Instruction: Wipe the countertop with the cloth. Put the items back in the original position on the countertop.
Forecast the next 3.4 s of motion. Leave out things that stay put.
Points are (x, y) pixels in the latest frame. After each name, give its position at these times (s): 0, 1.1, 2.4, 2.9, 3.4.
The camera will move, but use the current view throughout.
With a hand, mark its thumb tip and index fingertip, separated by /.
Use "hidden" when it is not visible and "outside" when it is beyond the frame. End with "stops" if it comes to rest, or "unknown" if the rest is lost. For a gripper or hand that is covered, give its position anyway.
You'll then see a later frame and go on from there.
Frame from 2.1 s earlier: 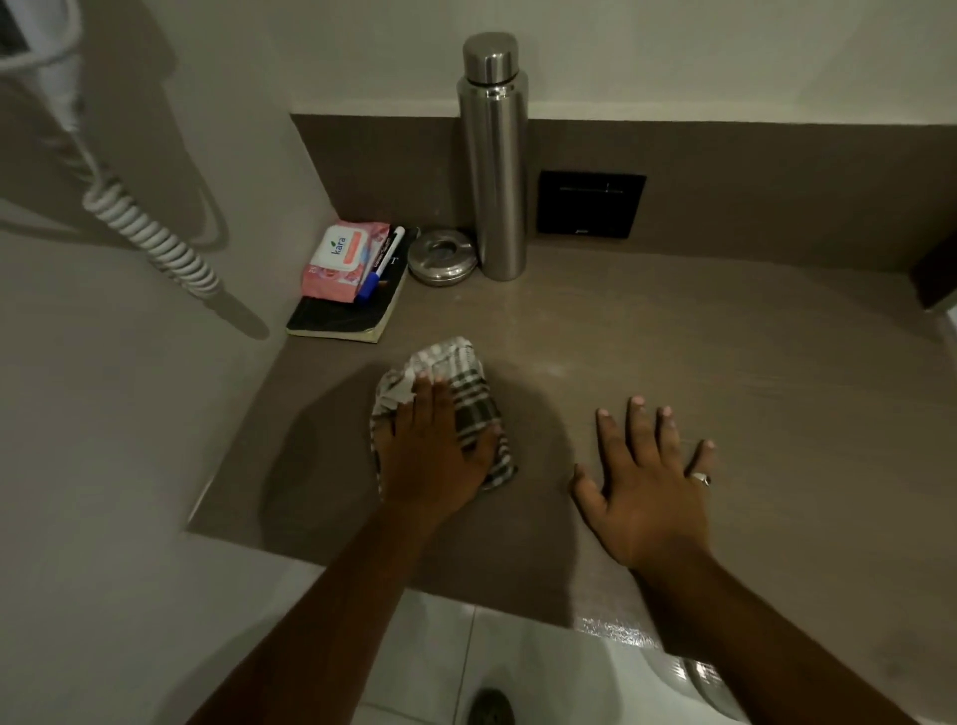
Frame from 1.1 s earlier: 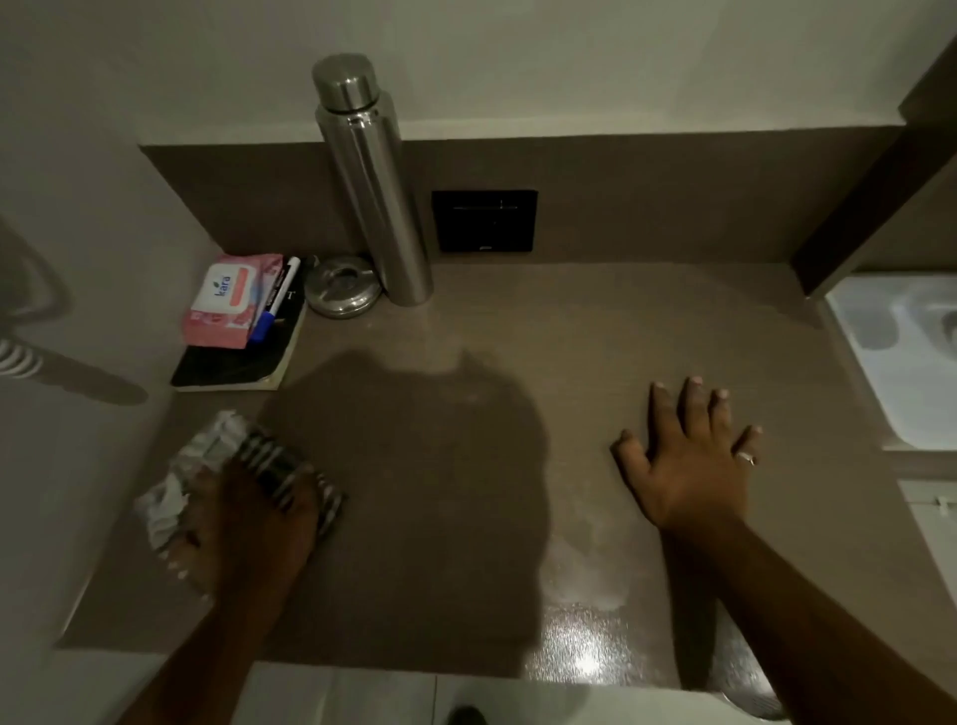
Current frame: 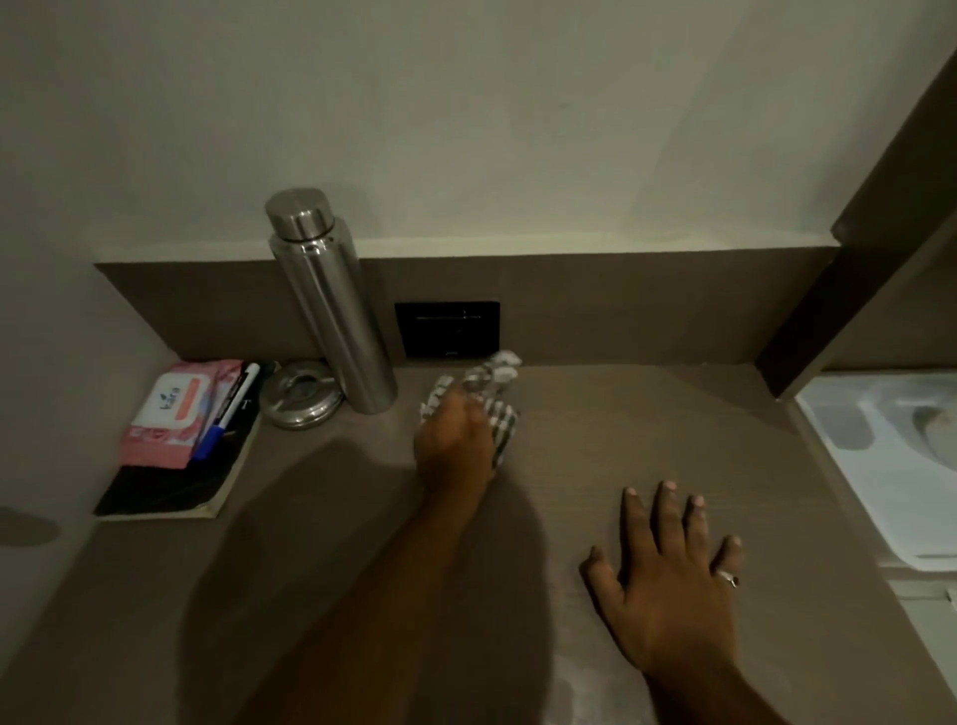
checkered cloth: (473, 408) (603, 398) (481, 670) outside outside
left hand: (462, 397)/(456, 382) (639, 415)/(623, 377) (469, 633)/(464, 620) outside (905, 482)/(871, 460)
right hand: (595, 544)/(635, 485) (590, 543)/(636, 480) (537, 610)/(545, 604) outside (947, 483)/(932, 486)

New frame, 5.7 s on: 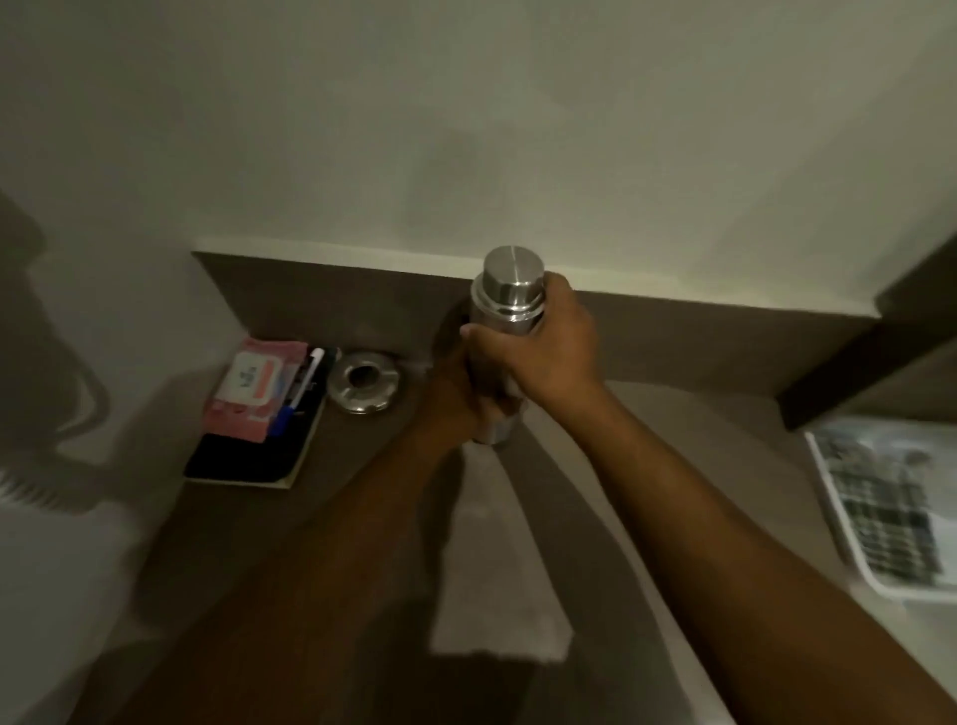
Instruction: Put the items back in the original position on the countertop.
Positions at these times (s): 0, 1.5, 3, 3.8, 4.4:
steel water bottle: (502, 341) (746, 428) stops
pink wet wipes pack: (254, 387) (254, 387) (269, 369) (479, 412) (541, 456)
blue-capped marker: (298, 392) (298, 392) (307, 368) (559, 504) (642, 561)
left hand: (510, 401)/(483, 344) (318, 387)/(324, 381) (274, 386)/(241, 367) (462, 452)/(457, 374) (521, 487)/(534, 413)
right hand: (462, 327)/(514, 282) (401, 384)/(410, 398) (302, 364)/(311, 371) (549, 485)/(559, 503) (630, 544)/(649, 550)

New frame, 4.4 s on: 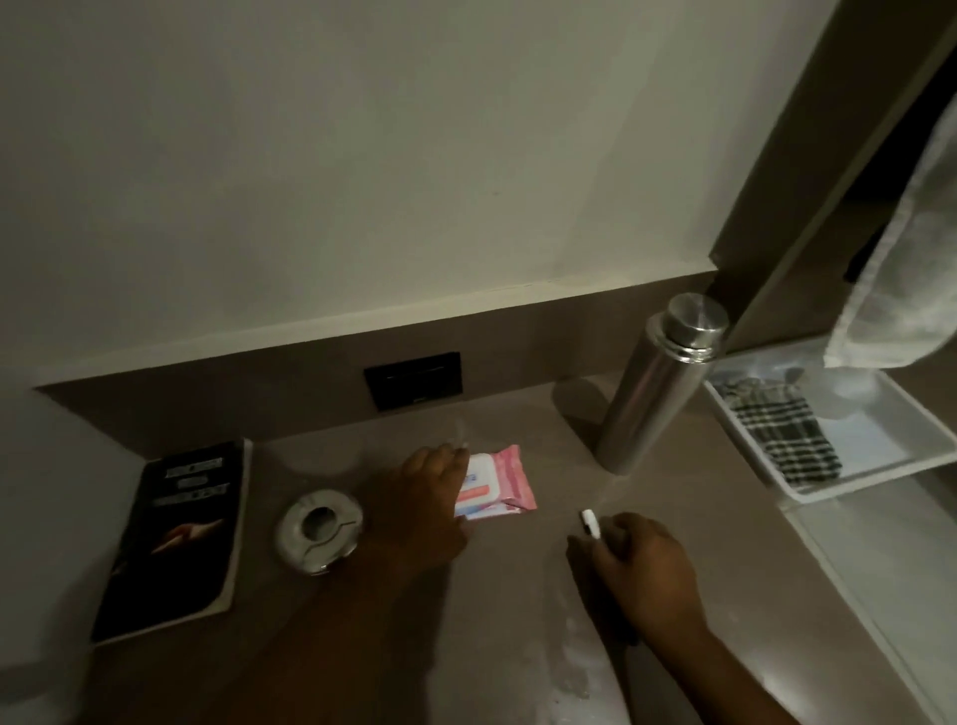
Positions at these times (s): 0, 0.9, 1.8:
blue-capped marker: (601, 550) (620, 572) (620, 572)
black paperback book: (176, 535) (133, 552) outside
left hand: (470, 520)/(462, 443) (111, 633)/(110, 599) outside
right hand: (583, 538)/(602, 538) (179, 572)/(204, 572) outside

